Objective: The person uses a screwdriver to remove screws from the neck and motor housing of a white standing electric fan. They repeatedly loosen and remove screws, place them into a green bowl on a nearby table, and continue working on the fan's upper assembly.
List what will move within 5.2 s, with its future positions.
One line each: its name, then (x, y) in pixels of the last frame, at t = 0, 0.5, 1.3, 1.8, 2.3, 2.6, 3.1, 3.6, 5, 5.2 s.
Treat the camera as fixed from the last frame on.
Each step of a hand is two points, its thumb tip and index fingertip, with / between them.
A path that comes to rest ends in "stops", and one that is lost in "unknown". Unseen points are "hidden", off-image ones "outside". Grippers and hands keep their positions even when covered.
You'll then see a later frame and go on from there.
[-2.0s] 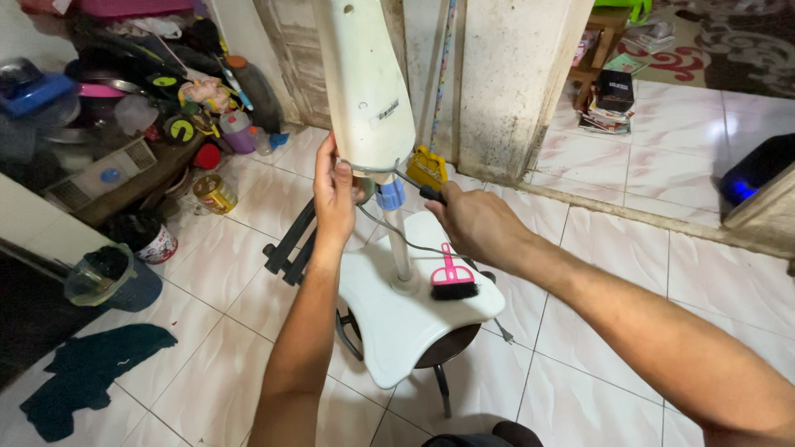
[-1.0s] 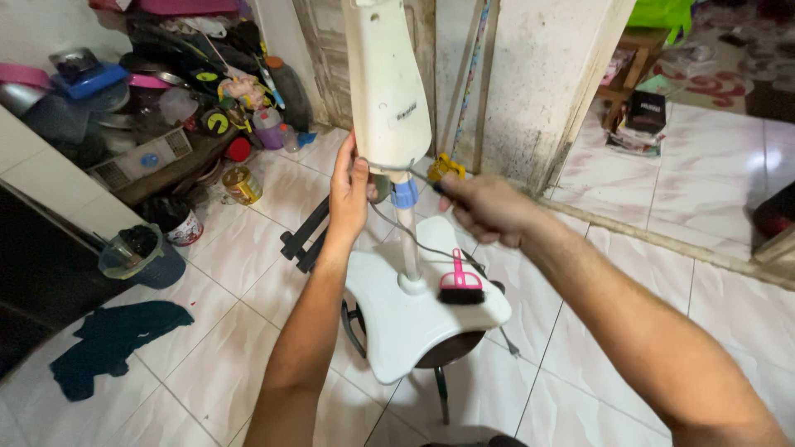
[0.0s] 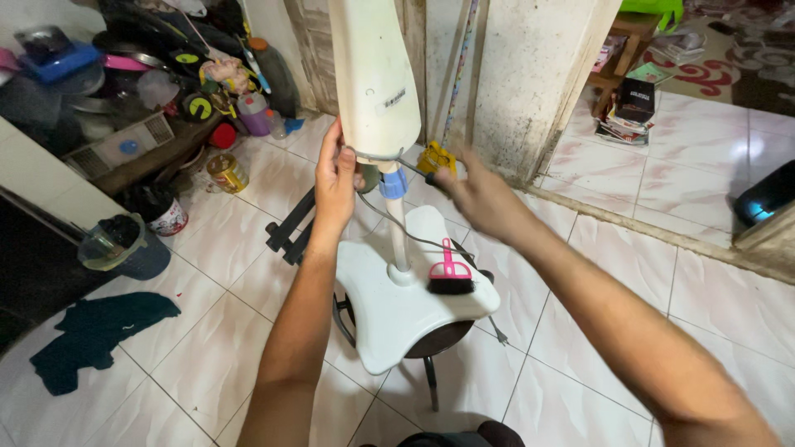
black-handled screwdriver: (431, 179) (433, 187) (430, 184) (433, 180) (451, 177) (453, 167) (442, 183) (451, 147) (473, 161) (464, 152)
white standing fan: (384, 127) (385, 132) (388, 134) (390, 131) (404, 125) (410, 119) (408, 136) (414, 99) outside outside
left hand: (348, 148)/(343, 117) (347, 152)/(345, 121) (352, 156)/(349, 126) (355, 153)/(351, 122) (378, 165)/(357, 110) (409, 137)/(377, 100) (411, 154)/(378, 122) (418, 119)/(390, 94) (457, 133)/(506, 139) (374, 162)/(387, 164)
right hand: (442, 185)/(439, 131) (436, 195)/(448, 201) (425, 197)/(452, 197) (426, 180)/(447, 196) (456, 179)/(463, 192) (447, 181)/(462, 170) (433, 186)/(441, 205) (448, 149)/(450, 158) (515, 175)/(475, 202) (482, 177)/(472, 165)

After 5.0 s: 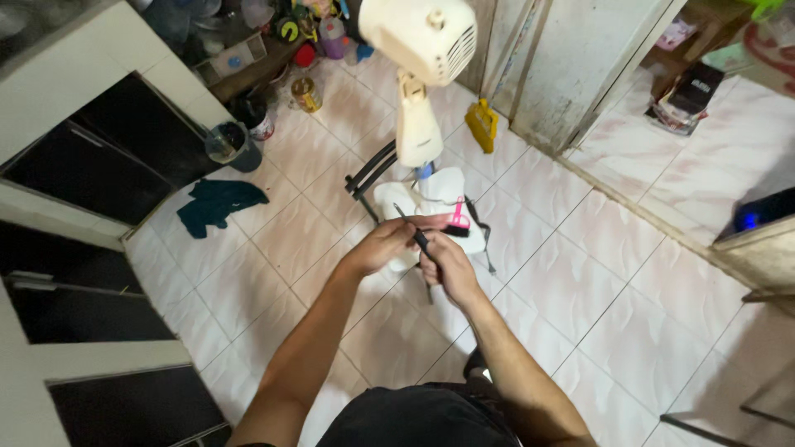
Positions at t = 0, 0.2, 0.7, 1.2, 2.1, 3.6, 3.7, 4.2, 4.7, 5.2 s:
black-handled screwdriver: (419, 236) (433, 209) (428, 183) (432, 181) (427, 173) (429, 174) (423, 170) (423, 171) (445, 184) (448, 161)
white standing fan: (419, 139) (419, 139) (427, 123) (425, 125) (422, 121) (423, 125) (424, 128) (424, 122) (414, 124) (411, 124)
left hand: (414, 226)/(437, 224) (392, 205)/(401, 198) (398, 150)/(400, 132) (408, 150)/(407, 134) (411, 148)/(416, 138) (412, 150)/(416, 141) (412, 151)/(416, 141) (411, 144)/(414, 138) (414, 155)/(408, 133) (410, 152)/(407, 133)
right hand: (428, 247)/(418, 249) (437, 225)/(438, 213) (430, 193)/(434, 187) (433, 190)/(436, 183) (425, 177)/(430, 169) (427, 180)/(432, 176) (417, 192)/(424, 187) (427, 172)/(428, 190) (438, 185)/(435, 191) (448, 163)/(445, 167)

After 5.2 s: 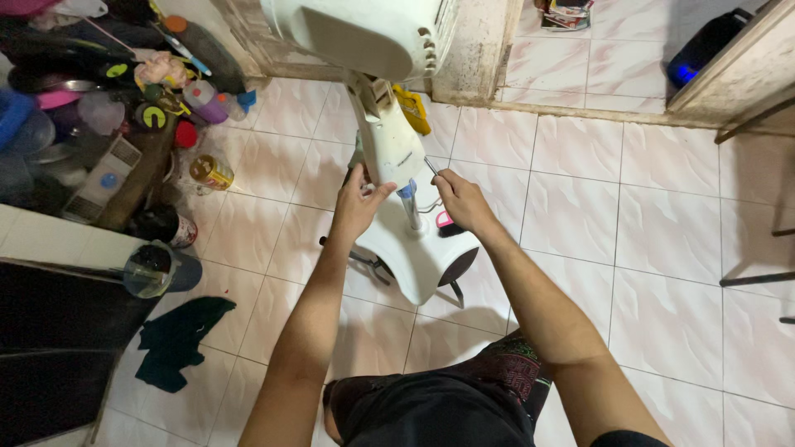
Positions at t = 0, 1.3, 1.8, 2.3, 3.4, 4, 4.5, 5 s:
black-handled screwdriver: (437, 175) (444, 178) (443, 172) (441, 168) (446, 180) (426, 166) (405, 155) (412, 156)
white standing fan: (395, 154) (394, 156) (396, 154) (396, 151) (400, 158) (397, 171) stops
left hand: (392, 184)/(377, 163) (392, 186)/(376, 160) (394, 184)/(376, 163) (406, 176)/(366, 152) (387, 152)/(359, 116) (387, 141)/(370, 108) stops
right hand: (439, 178)/(435, 183) (444, 167)/(439, 182) (452, 175)/(455, 192) (442, 183)/(454, 175) (448, 195)/(448, 179) (424, 176)/(424, 161) (409, 168)/(404, 146) (420, 177)/(427, 159)

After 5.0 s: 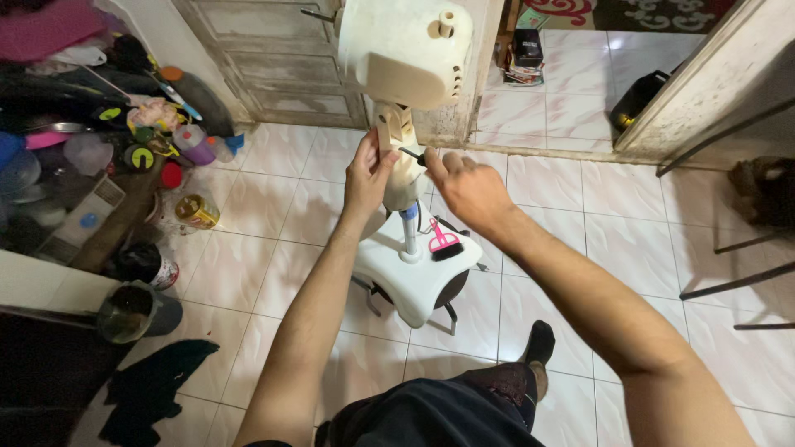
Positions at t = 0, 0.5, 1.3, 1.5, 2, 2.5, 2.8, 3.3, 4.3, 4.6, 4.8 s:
black-handled screwdriver: (421, 159) (419, 158) (423, 158) (420, 157) (445, 154) (433, 149) (422, 135) (427, 138) (439, 149) stops
right hand: (429, 177)/(435, 162) (427, 174)/(431, 162) (423, 168)/(436, 161) (423, 155)/(431, 180) (445, 158)/(446, 164) (432, 154)/(433, 154) (434, 148)/(438, 143) (443, 162)/(427, 136) (441, 139)/(438, 162) (442, 172)/(434, 149) (445, 162)/(439, 138)

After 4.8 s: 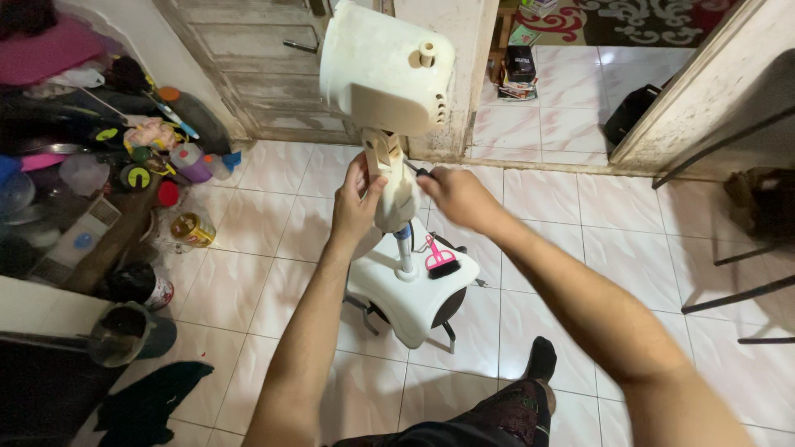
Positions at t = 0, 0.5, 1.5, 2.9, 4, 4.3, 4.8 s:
black-handled screwdriver: (422, 173) (424, 177) (424, 177) (430, 176) (451, 125) (462, 137) (413, 157)
white standing fan: (394, 202) (394, 205) (393, 204) (403, 216) (399, 217) (399, 218) (381, 206)
left hand: (384, 177)/(370, 148) (384, 182)/(369, 153) (383, 181)/(369, 154) (397, 200)/(391, 175) (335, 169)/(324, 128) (308, 132)/(345, 103) (285, 130)/(331, 104)
right hand: (433, 185)/(427, 162) (448, 199)/(400, 190) (414, 179)/(419, 180) (428, 183)/(414, 187) (439, 130)/(449, 124) (410, 158)/(444, 97) (356, 171)/(410, 112)

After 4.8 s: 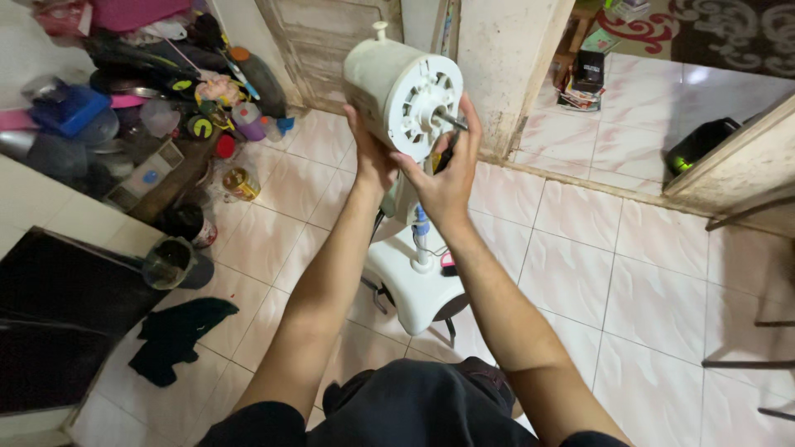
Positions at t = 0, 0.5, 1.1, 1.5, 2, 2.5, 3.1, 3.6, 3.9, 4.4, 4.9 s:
black-handled screwdriver: (447, 154) (431, 133) (429, 177) (414, 150) (478, 186) (742, 260) outside outside outside outside outside
white standing fan: (412, 192) (402, 185) (410, 200) (404, 202) (398, 193) (387, 205) stops
left hand: (343, 110)/(389, 92) (331, 151)/(325, 122) (351, 166)/(331, 143) (371, 171)/(332, 151) (377, 199)/(345, 180) (577, 237)/(584, 226) outside outside outside outside outside
right hand: (394, 157)/(452, 112) (402, 153)/(415, 97) (418, 156)/(417, 156) (412, 126)/(394, 123) (472, 166)/(465, 163) (730, 258)/(726, 238) outside outside outside outside outside

